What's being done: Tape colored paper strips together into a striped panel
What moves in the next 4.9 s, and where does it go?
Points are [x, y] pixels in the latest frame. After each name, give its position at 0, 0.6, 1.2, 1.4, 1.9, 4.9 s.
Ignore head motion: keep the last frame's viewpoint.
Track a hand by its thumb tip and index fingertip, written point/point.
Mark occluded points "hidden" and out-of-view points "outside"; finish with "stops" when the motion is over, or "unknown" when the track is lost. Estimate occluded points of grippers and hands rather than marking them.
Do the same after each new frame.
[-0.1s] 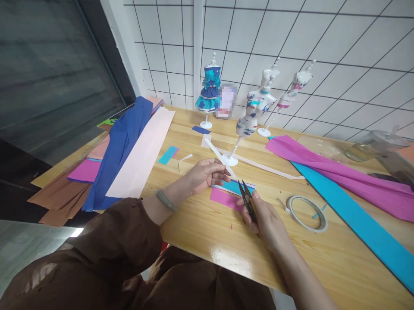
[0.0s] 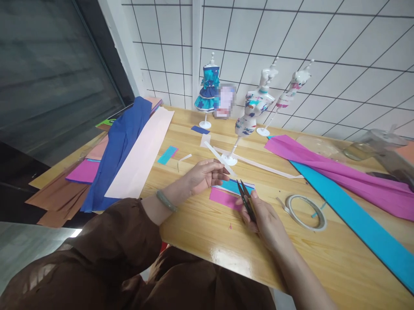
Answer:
narrow whitish paper strip: [222, 160] [229, 168] [231, 171] [230, 171] [232, 172] [232, 176]
left hand: [224, 168]/[224, 168] [231, 176]/[232, 178] [234, 179]/[233, 181] [234, 178]/[233, 180] [238, 184]/[235, 185] [241, 189]/[237, 191]
right hand: [252, 192]/[237, 205] [247, 197]/[242, 212] [247, 197]/[245, 216] [248, 197]/[245, 215] [247, 195]/[247, 216] [245, 197]/[237, 196]

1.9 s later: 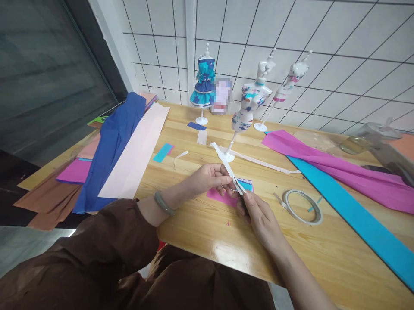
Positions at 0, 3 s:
right hand: [244, 192]/[244, 212] [242, 194]/[234, 193]

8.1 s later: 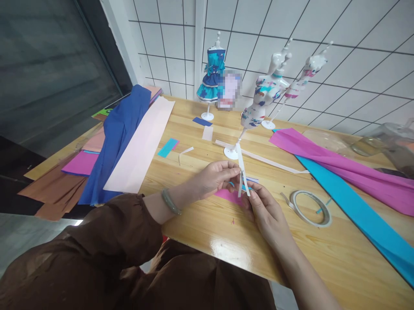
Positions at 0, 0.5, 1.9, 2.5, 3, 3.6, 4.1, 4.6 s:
narrow whitish paper strip: [243, 170] [247, 176] [247, 178] [246, 178] [247, 177] [244, 178] [244, 178] [246, 182]
left hand: [242, 170]/[239, 176] [249, 179]/[246, 182] [252, 181]/[247, 185] [251, 181]/[247, 185] [249, 182]/[250, 189] [243, 170]/[239, 175] [241, 170]/[237, 175] [245, 174]/[241, 180]
right hand: [249, 192]/[241, 184] [250, 190]/[243, 185] [253, 188]/[243, 190] [252, 187]/[245, 194] [255, 188]/[244, 187] [251, 189]/[247, 198] [250, 191]/[244, 196] unknown

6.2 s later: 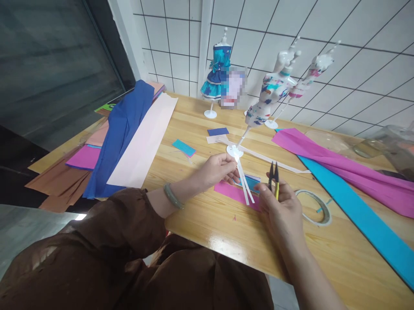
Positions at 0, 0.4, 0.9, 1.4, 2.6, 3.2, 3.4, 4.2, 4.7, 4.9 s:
black and yellow thread snips: hidden [261, 185] [260, 183] hidden [252, 186] stops
narrow whitish paper strip: [243, 177] [244, 181] [244, 180] [241, 175] [249, 185] [249, 181] stops
left hand: [239, 165]/[236, 168] [242, 169]/[240, 172] [243, 166]/[240, 170] [240, 163]/[236, 166] [249, 178]/[246, 181] [250, 179]/[247, 183] stops

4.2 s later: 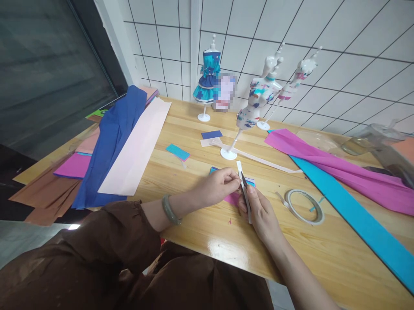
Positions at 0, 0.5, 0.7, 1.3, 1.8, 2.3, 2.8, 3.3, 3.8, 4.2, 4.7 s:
black and yellow thread snips: [245, 189] [245, 187] [244, 186] [251, 186] [244, 188] [243, 188] [242, 188] [242, 188] [245, 192] [245, 193] [258, 188]
narrow whitish paper strip: [243, 184] [243, 183] [242, 183] [249, 181] [242, 183] [240, 183] [241, 183] [240, 183] [239, 181] [240, 182] [232, 162]
left hand: [244, 182]/[242, 186] [245, 183]/[242, 186] [245, 183]/[243, 186] [246, 183]/[249, 188] [241, 173]/[236, 178] [238, 173]/[235, 172] [239, 175]/[235, 178] [240, 175]/[236, 178] [237, 169]/[233, 173] [231, 162]/[227, 165] [220, 149]/[219, 151]
right hand: [249, 185]/[246, 208] [248, 185]/[246, 205] [247, 184]/[246, 204] [253, 183]/[250, 203] [248, 186]/[246, 207] [247, 187]/[245, 206] [247, 186]/[244, 206] [247, 186]/[243, 206] [249, 186]/[243, 206] [249, 187]/[238, 206] [266, 184]/[247, 187]

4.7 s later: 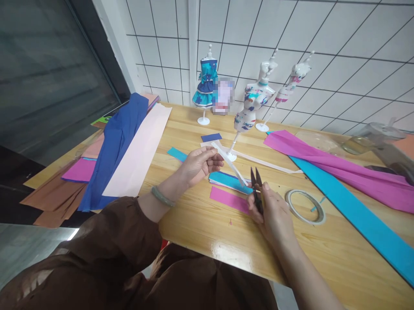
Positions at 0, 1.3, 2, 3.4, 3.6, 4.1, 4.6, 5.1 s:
black and yellow thread snips: [257, 189] [245, 196] [244, 192] [246, 192] [246, 193] [245, 192] [245, 191] [244, 189]
narrow whitish paper strip: [230, 164] [238, 191] [235, 191] [251, 197] stops
left hand: [219, 152]/[218, 154] [232, 169]/[227, 171] [230, 170]/[227, 175] [246, 185]/[239, 187] [245, 186]/[239, 188] stops
right hand: [264, 184]/[247, 188] [249, 188]/[245, 214] [247, 187]/[244, 205] [249, 189]/[243, 206] [249, 189]/[244, 208] [248, 190]/[244, 204] [247, 190]/[242, 203] [246, 190]/[239, 200]

